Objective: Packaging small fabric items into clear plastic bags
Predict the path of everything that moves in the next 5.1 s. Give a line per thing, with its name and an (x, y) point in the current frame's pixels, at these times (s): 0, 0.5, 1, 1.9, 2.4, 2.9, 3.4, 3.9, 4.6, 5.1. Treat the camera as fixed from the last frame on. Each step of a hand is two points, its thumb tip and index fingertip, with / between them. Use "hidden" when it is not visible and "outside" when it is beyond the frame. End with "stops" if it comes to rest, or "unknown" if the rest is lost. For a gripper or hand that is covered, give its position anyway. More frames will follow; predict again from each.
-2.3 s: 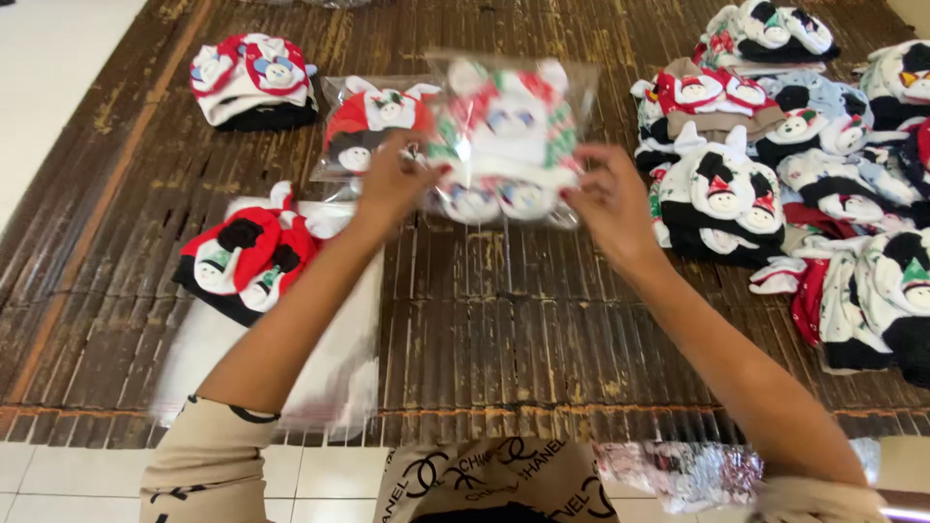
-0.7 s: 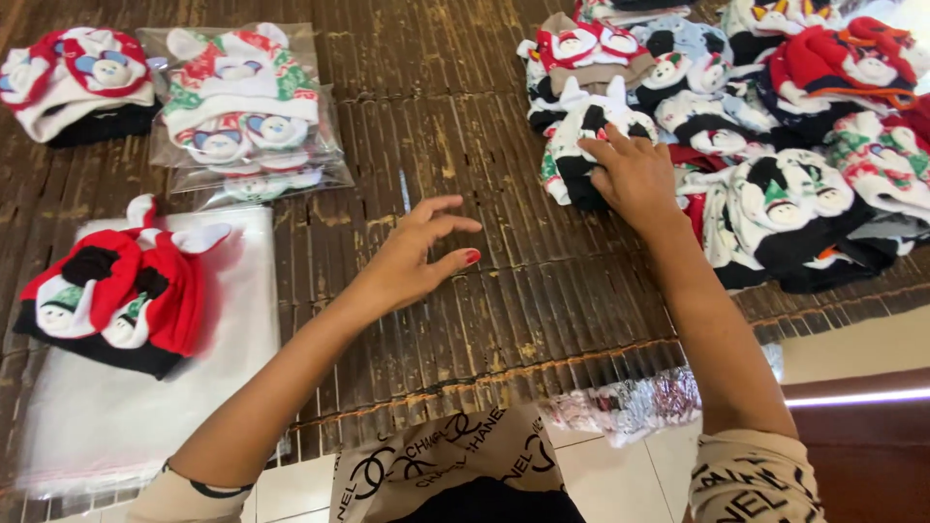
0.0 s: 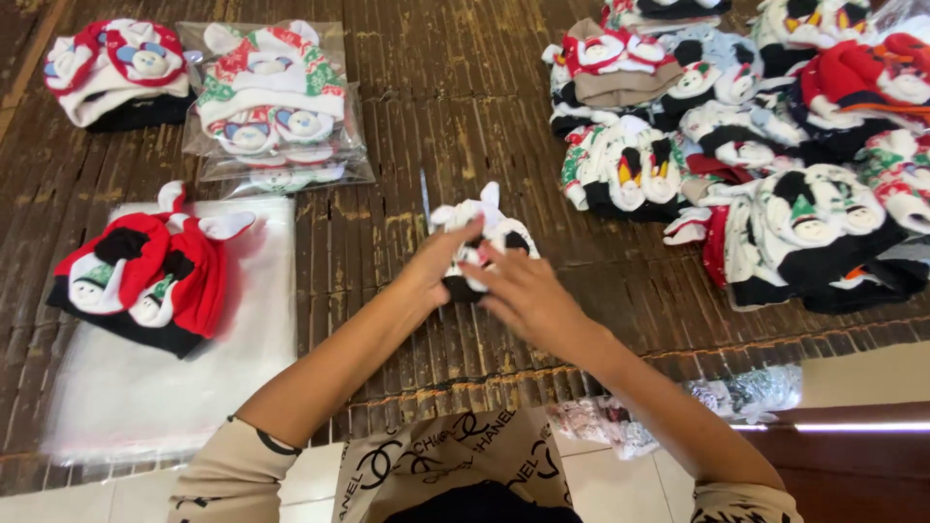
white baby hat with pointed ears and black brim: (487, 250) (440, 277) (436, 297) (447, 292) (453, 291) (440, 296) (440, 295) (434, 293) (451, 281) (447, 282)
white bootie with red-hatted snowman: (468, 261) (426, 299) (423, 317) (516, 271) (434, 333) (425, 363) (413, 363) (437, 360) stops
white bootie with red-hatted snowman: (514, 247) (468, 290) (467, 309) (462, 312) (462, 312) (462, 312) (462, 312) (459, 302) (469, 333) (484, 323)
left hand: (476, 219)/(477, 224) (446, 278)/(408, 232) (391, 304)/(390, 273) (444, 315)/(443, 311) (437, 296)/(441, 293) (422, 352)/(422, 325) (410, 332)/(420, 327) (436, 327)/(448, 315) (460, 284)/(463, 277) (473, 298)/(476, 297)
right hand: (485, 299)/(454, 260) (484, 269)/(486, 265) (492, 281)/(491, 270) (544, 271)/(547, 247) (450, 325)/(438, 308) (480, 348)/(460, 338) (435, 357)/(440, 359) (474, 333)/(464, 297) (481, 346)/(470, 348) (470, 340)/(461, 328)

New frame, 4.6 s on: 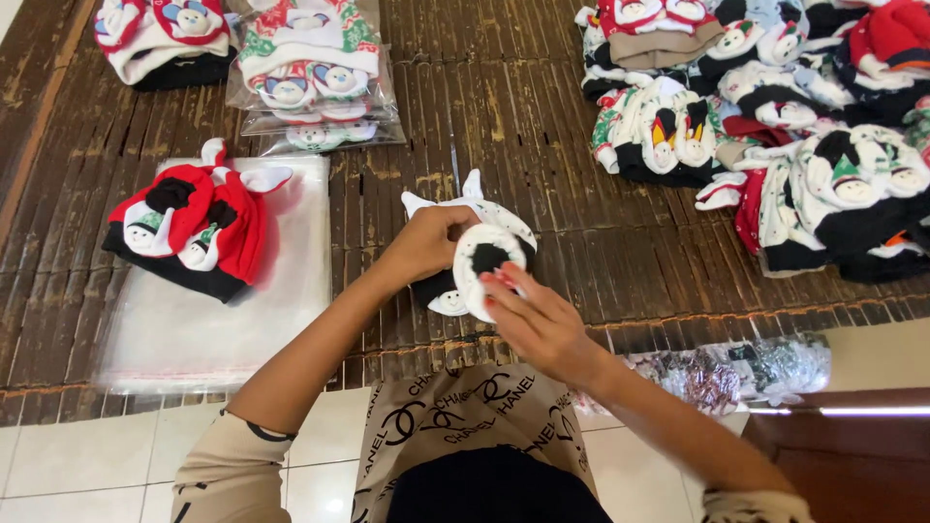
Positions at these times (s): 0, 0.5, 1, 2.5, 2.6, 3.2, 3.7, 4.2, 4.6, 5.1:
white baby hat with pointed ears and black brim: (469, 235) (466, 237) (468, 239) (466, 245) (466, 244) (463, 241) (458, 246) (460, 249) (454, 248) (453, 255)
white bootie with red-hatted snowman: (488, 267) (502, 273) (501, 290) hidden hidden (490, 297) (491, 299) (492, 300) (470, 302) (474, 298)
left hand: (478, 245)/(481, 239) (491, 257)/(494, 257) (468, 280)/(485, 270) (421, 294)/(435, 283) (423, 297)/(436, 289) (473, 290)/(478, 271) (467, 284)/(480, 276) (424, 296)/(436, 276) (425, 300)/(429, 265) (278, 289)/(274, 288)
right hand: (498, 302)/(487, 303) (486, 302)/(478, 290) (538, 307)/(520, 290) (463, 305)/(459, 303) (464, 297)/(459, 292) (504, 296)/(505, 284) (509, 291)/(505, 287) (525, 270)/(511, 266) (463, 312)/(446, 262) (474, 305)/(452, 268)

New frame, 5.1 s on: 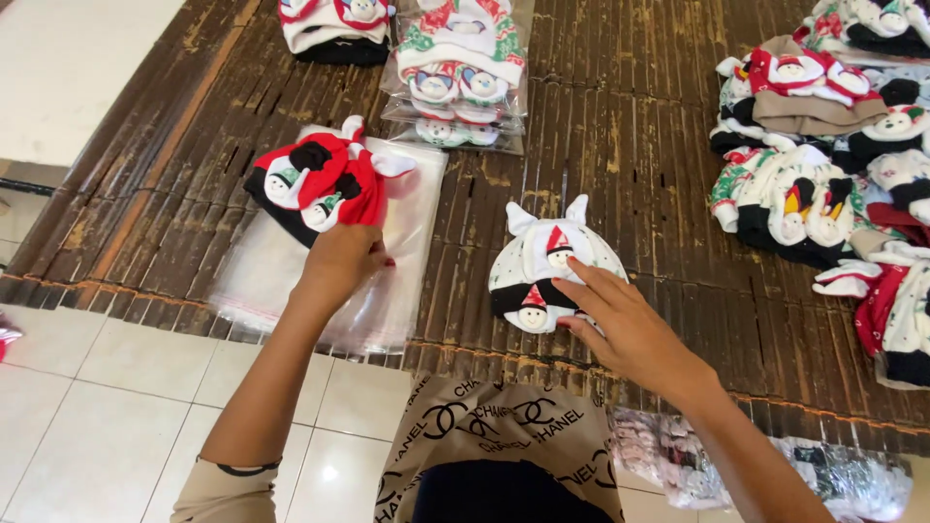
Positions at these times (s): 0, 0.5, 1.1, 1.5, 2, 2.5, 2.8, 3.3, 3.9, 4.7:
white baby hat with pointed ears and black brim: (558, 267) (565, 264) (565, 264) (565, 264) (563, 260) (634, 285) (617, 281) (674, 284) (655, 303) (606, 288)
white bootie with red-hatted snowman: (533, 311) (533, 311) (533, 311) (533, 311) (532, 306) (635, 340) (628, 343) (662, 340) (657, 377) (615, 341)
white bootie with red-hatted snowman: (581, 314) (593, 310) (593, 310) (593, 310) (599, 313) (702, 313) (692, 318) (738, 336) (741, 354) (680, 334)
clear plastic bag: (381, 254) (393, 242) (508, 223) (533, 197) (551, 190) (541, 208) (536, 215) (532, 202) (532, 218) (555, 205)
left hand: (381, 261)/(377, 259) (393, 228)/(389, 230) (474, 243)/(461, 225) (533, 244)/(536, 235) (538, 202)/(534, 214) (577, 259)/(575, 253) (577, 290)/(586, 278) (567, 242)/(572, 243) (585, 283)/(589, 276) (588, 249)/(613, 213)
right hand: (567, 321)/(554, 280) (418, 249)/(423, 237) (573, 213)/(575, 225) (653, 209)/(618, 230) (569, 277)/(595, 258) (640, 285)/(645, 243) (611, 303)/(625, 283) (664, 297)/(676, 252) (651, 313)/(652, 277) (612, 293)/(594, 258)

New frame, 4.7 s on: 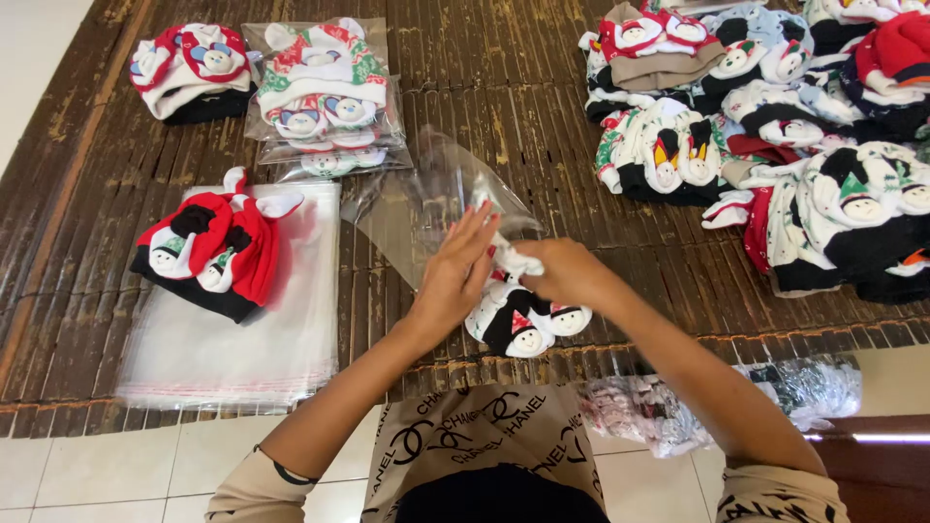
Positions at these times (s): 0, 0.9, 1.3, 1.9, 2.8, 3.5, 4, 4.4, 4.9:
white baby hat with pointed ears and black brim: (509, 286) (516, 264) (507, 255) (489, 247) (477, 230) (472, 243) stops
white bootie with red-hatted snowman: (526, 336) (505, 325) (504, 307) hidden hidden hidden (456, 304) (472, 296) (455, 291)
white bootie with red-hatted snowman: (568, 317) (545, 306) (543, 297) (527, 284) (517, 254) (514, 281) (505, 287) (517, 274) (506, 279)
clear plastic bag: (443, 218) (469, 211) (473, 216) (467, 221) (462, 219) (468, 266) (471, 281) (478, 274) (476, 269)
left hand: (486, 252)/(499, 214) (524, 275)/(539, 245) (534, 321)/(522, 261) (504, 305)/(510, 269) (503, 279)/(518, 244) (505, 321)/(525, 299) (444, 331)/(438, 294) (441, 311)/(446, 328) (422, 316)/(421, 312)
right hand: (530, 287)/(507, 257) (558, 290)/(555, 245) (553, 279)/(583, 209) (544, 308)/(535, 224) (504, 300)/(500, 267) (488, 323)/(490, 301) (522, 404)/(510, 369) (585, 244)/(584, 264) (561, 281)/(565, 289)

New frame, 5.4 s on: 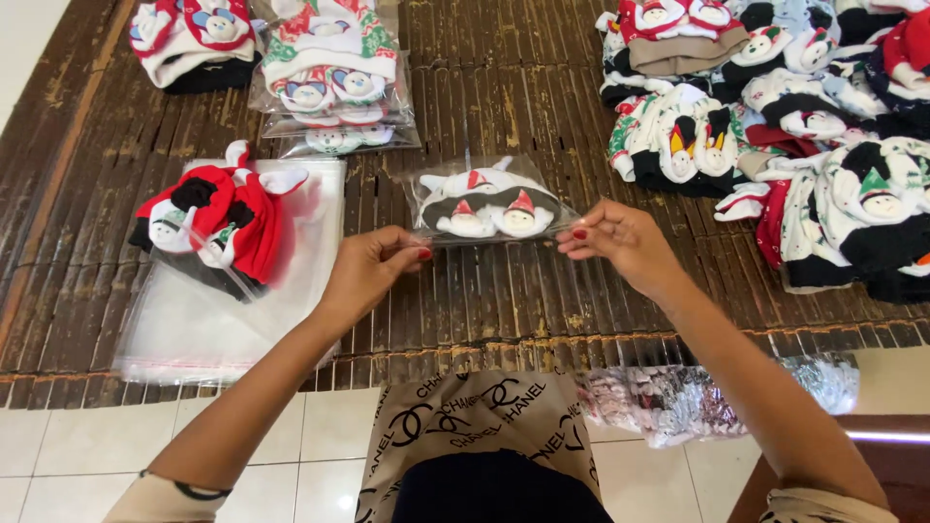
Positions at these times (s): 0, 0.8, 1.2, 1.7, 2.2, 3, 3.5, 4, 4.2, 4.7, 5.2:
white baby hat with pointed ears and black brim: (485, 193) (481, 200) (487, 89) outside (318, 8) stops
white bootie with red-hatted snowman: (464, 219) (455, 236) (439, 141) (293, 40) (284, 32) stops
white bootie with red-hatted snowman: (522, 215) (507, 239) (500, 148) (351, 38) (341, 28) stops
clear plastic bag: (487, 203) (480, 208) (487, 98) outside (319, 27) stops
white baby hat with round ears and black brim: (686, 145) (686, 145) (686, 145) (686, 145) (686, 145) (691, 115) (518, 158) (461, 232) (456, 241) (451, 234) (453, 231)
white bootie with yellow-eared bunny: (679, 148) (679, 148) (679, 148) (679, 148) (679, 148) (678, 115) (565, 191) (449, 269) (446, 265) (452, 263) (448, 258)
white bootie with yellow-eared bunny: (716, 144) (716, 144) (716, 144) (716, 144) (716, 144) hidden hidden (489, 240) (483, 236) (483, 226) (533, 216)
left hand: (419, 253)/(424, 245) (438, 228)/(415, 222) (433, 144)/(424, 100) (280, 65)/(263, 23) (287, 47)/(241, 10) (514, 232)/(529, 219) (441, 161)/(489, 191) (444, 250)/(426, 190) (426, 250)/(392, 183) (459, 308)/(458, 269) (438, 298)/(448, 255)
right hand: (577, 231)/(576, 228) (546, 242)/(558, 204) (555, 163)/(571, 113) (409, 69)/(398, 26) (494, 126)/(485, 106) (687, 150)/(683, 114) (538, 209)/(517, 180) (499, 237)/(507, 231) (497, 233)/(513, 204) (502, 248)/(482, 231) (544, 256)/(531, 236)

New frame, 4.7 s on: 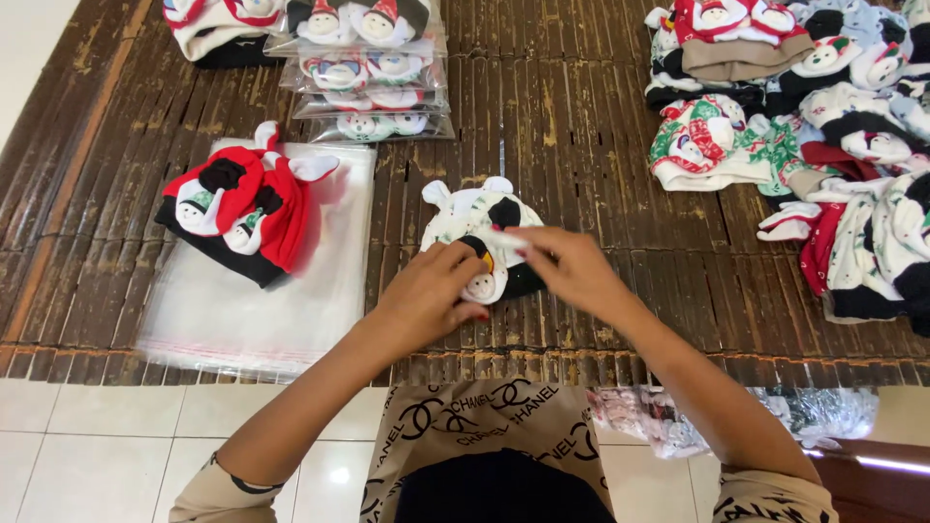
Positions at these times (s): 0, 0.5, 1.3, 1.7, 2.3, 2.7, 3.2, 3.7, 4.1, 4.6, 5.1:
white bootie with yellow-eared bunny: (478, 269) (474, 263) (549, 218) (483, 275) (473, 296) (468, 297) (470, 303) (467, 300) (474, 306) stops
white bootie with yellow-eared bunny: (510, 232) (562, 225) (565, 229) (568, 232) (568, 232) (568, 232) (568, 232) (568, 232) (568, 232) (561, 227) (501, 264)
left hand: (480, 313)/(481, 273) (458, 301)/(472, 258) (462, 273)/(457, 267) (454, 246)/(453, 242) (441, 289)/(451, 272) (446, 279)/(451, 273) (443, 288)/(463, 278) (444, 287)/(451, 281) (440, 274)/(452, 260) (488, 277)/(494, 265) (482, 248)/(498, 241)
right hand: (527, 254)/(507, 236) (569, 266)/(557, 244) (575, 223)/(571, 212) (495, 291)/(476, 273) (508, 294)/(485, 279) (474, 325)/(464, 308) (493, 287)/(482, 291) (493, 286)/(483, 276) (539, 254)/(528, 245) (582, 257)/(562, 239) (513, 304)/(490, 286)

